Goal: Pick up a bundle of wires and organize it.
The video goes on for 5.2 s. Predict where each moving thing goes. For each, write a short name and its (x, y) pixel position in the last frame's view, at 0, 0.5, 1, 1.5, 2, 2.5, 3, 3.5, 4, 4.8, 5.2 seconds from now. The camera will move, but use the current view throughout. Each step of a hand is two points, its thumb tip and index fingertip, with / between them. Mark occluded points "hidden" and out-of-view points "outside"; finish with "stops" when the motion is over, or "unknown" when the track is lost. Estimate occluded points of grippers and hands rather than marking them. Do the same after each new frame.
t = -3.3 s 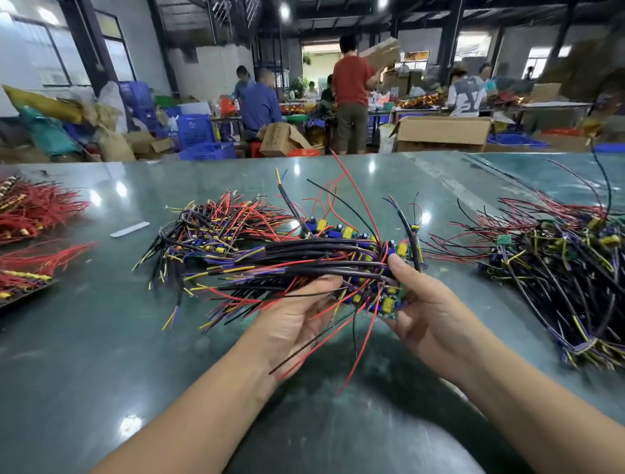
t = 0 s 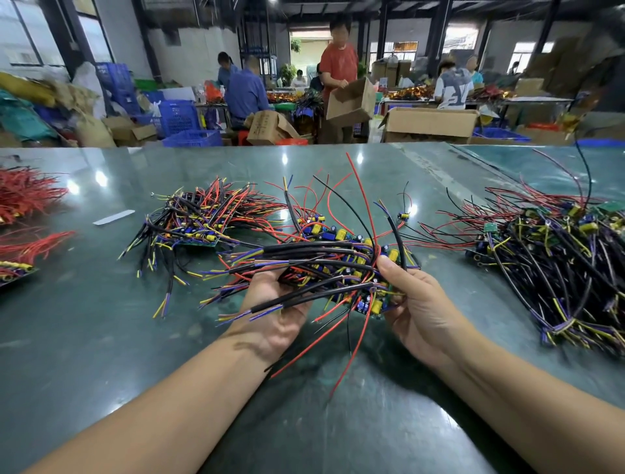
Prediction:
large wired circuit board panel: (317, 252) (312, 250) (242, 226) (225, 191) (232, 213) stops
medium wired circuit board section: (361, 252) (361, 247) (383, 231) (390, 233) (405, 222) (380, 228) (307, 225) (328, 260) (332, 262) (328, 268) (230, 211)
small wired circuit board section: hidden hidden hidden hidden hidden hidden hidden (362, 251) (364, 253) (368, 252) (412, 221)
single driver board with wires: hidden hidden hidden hidden hidden hidden hidden hidden hidden (365, 283) (402, 245)
right hand: (373, 262)/(359, 269) (371, 260)/(355, 262) (395, 249)/(374, 241) (391, 252)/(370, 246) (403, 233)/(391, 226) (379, 236)/(369, 229) (382, 246)/(376, 263) (351, 278)/(343, 274) (358, 280)/(350, 280) (371, 277)/(354, 274) (411, 238)/(395, 234)

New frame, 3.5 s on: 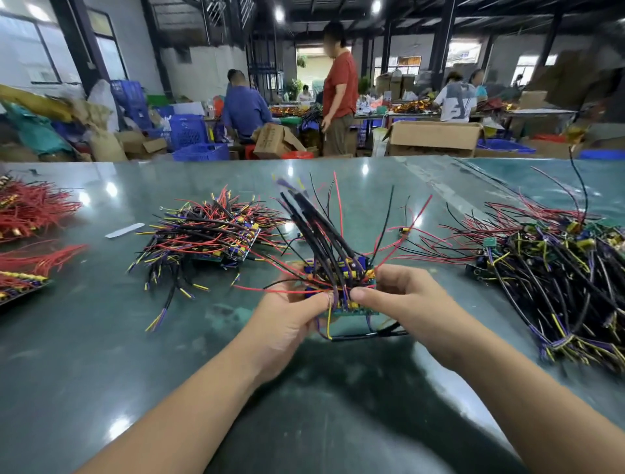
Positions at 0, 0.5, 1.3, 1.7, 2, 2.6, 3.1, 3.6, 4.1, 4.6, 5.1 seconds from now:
medium wired circuit board section: (323, 281) (326, 282) (322, 289) (233, 231) (197, 223) (188, 228) stops
small wired circuit board section: (359, 269) (364, 271) (361, 274) (410, 230) (375, 248) (359, 263) (330, 311) (325, 310) (323, 317) (318, 323) (323, 315)
single driver board with wires: hidden hidden (362, 300) (399, 263) (364, 292) (359, 295) (359, 328) (353, 323) (351, 327) (354, 331) (354, 323)
left hand: (338, 296)/(339, 270) (339, 306)/(345, 281) (335, 298)/(342, 283) (232, 221)/(229, 219) (221, 238)/(198, 247) (299, 284)/(326, 267) (334, 324)/(344, 299) (335, 298)/(341, 287) (328, 303)/(336, 296) (326, 308)/(339, 304) (333, 309)/(342, 290)
right hand: (348, 295)/(341, 291) (356, 297)/(348, 297) (367, 295)/(352, 291) (407, 256)/(393, 252) (370, 289)/(355, 279) (359, 290)/(343, 281) (351, 315)/(348, 302) (348, 310)/(347, 309) (345, 315)/(346, 316) (354, 321)/(347, 324) (354, 311)/(342, 312)

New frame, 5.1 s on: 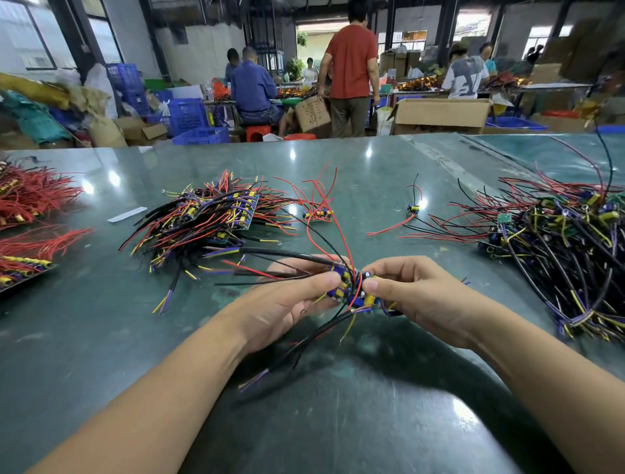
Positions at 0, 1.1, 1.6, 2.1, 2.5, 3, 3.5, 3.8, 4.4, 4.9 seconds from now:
small wired circuit board section: (341, 283) (339, 291) (336, 293) (327, 289) (296, 252) (225, 245) stops
single driver board with wires: (364, 300) (362, 308) (364, 311) (363, 311) (364, 291) (382, 251) (351, 249) (333, 270) (329, 279) (331, 281)
single driver board with wires: hidden hidden hidden hidden (371, 274) (395, 240) (366, 246) (349, 265) (345, 272) (346, 276)
right hand: (364, 288)/(352, 290) (359, 294)/(353, 298) (361, 297)/(351, 297) (365, 298)/(351, 298) (371, 281)/(360, 279) (389, 240)/(391, 241) (365, 251)/(361, 252) (346, 268)/(342, 269) (334, 277)/(339, 277) (346, 277)/(337, 279)

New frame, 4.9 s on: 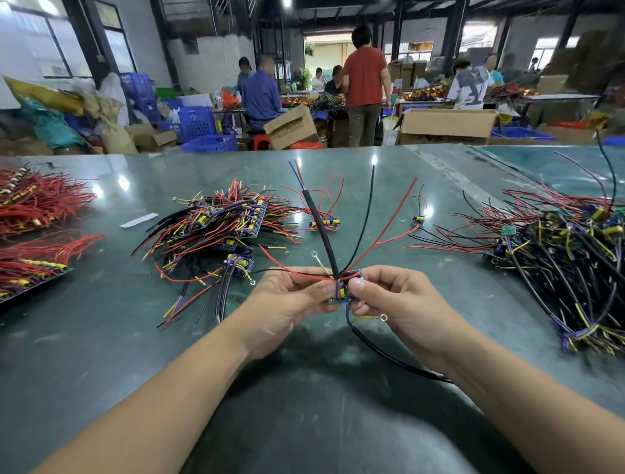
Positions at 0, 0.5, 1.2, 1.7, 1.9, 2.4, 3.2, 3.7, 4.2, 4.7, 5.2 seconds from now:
single driver board with wires: (338, 289) (330, 279) (313, 264) (322, 269) (314, 266) (315, 267) (343, 278) (339, 287) (354, 275) (309, 263) (319, 286)
single driver board with wires: (353, 285) (356, 275) (339, 289) stops
left hand: (336, 287)/(348, 278) (322, 276)/(335, 272) (308, 257)/(313, 237) (319, 257)/(321, 257) (304, 250)/(311, 254) (292, 244)/(304, 241) (289, 243)/(301, 246) (225, 226)/(236, 226) (324, 253)/(341, 263) (299, 250)/(311, 251) (357, 314)/(353, 281)
right hand: (353, 286)/(343, 287) (356, 276)/(349, 277) (346, 281)/(339, 258) (341, 271)/(352, 284) (334, 272)/(341, 287) (344, 278)/(357, 280) (332, 283)/(333, 275) (332, 293)/(332, 289) (348, 279)/(345, 268) (344, 288)/(337, 275) (356, 274)/(357, 281)

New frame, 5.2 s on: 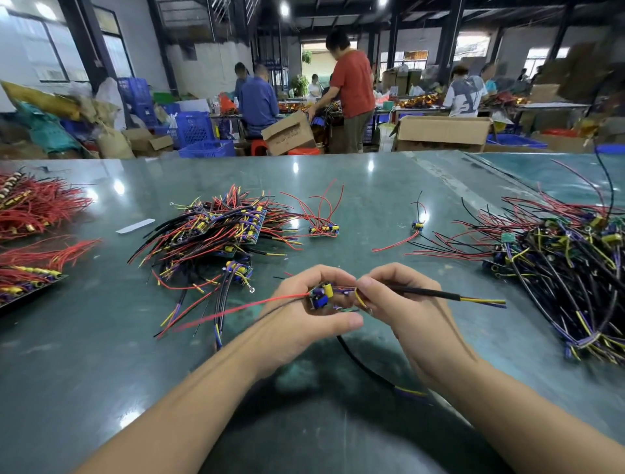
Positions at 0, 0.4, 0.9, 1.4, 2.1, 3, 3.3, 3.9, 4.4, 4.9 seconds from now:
single driver board with wires: (321, 294) (314, 291) (310, 294) (317, 297) (296, 288) (295, 286) (326, 305) (311, 302) (326, 314) (353, 278)
left hand: (360, 323)/(356, 289) (340, 283)/(332, 288) (324, 275)/(338, 274) (328, 281)/(338, 280) (302, 272)/(317, 270) (302, 269)/(318, 268) (339, 291)/(351, 290) (321, 287)/(329, 283) (347, 308)/(344, 285) (302, 255)/(340, 279)
right hand: (358, 282)/(359, 290) (352, 286)/(349, 292) (367, 288)/(366, 284) (394, 251)/(381, 263) (418, 248)/(396, 253) (428, 240)/(401, 253) (447, 248)/(421, 261) (376, 274)/(366, 264) (352, 300)/(360, 339) (386, 267)/(381, 296)

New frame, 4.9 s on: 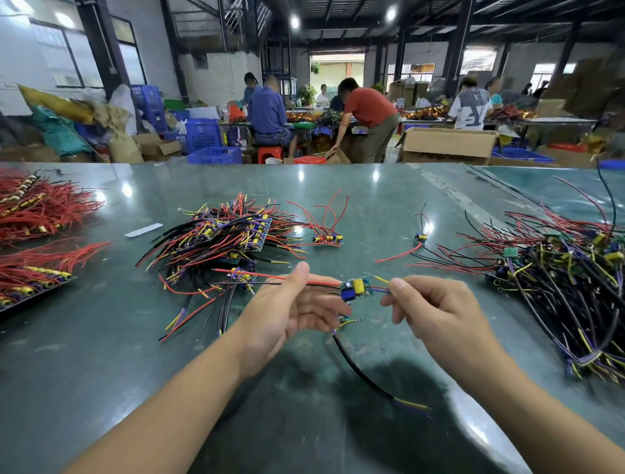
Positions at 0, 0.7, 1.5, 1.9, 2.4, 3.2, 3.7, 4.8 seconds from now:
single driver board with wires: (355, 288) (363, 279) (557, 259) (514, 252) stops
single driver board with wires: (344, 307) (344, 307) (344, 307) (344, 307) (356, 304) (347, 326) (348, 322) (345, 343)
left hand: (306, 264)/(343, 289) (282, 250)/(327, 283) (254, 250)/(288, 268) (288, 265)/(311, 281) (330, 318)/(332, 323) (342, 310)/(350, 297) (337, 296)/(341, 303) (291, 265)/(304, 262)
right hand: (388, 278)/(382, 308) (399, 269)/(398, 301) (542, 277)/(550, 266) (402, 292)/(398, 286) (357, 341)/(360, 338) (339, 360)/(352, 337) (342, 335)/(350, 328) (328, 342)/(350, 345)

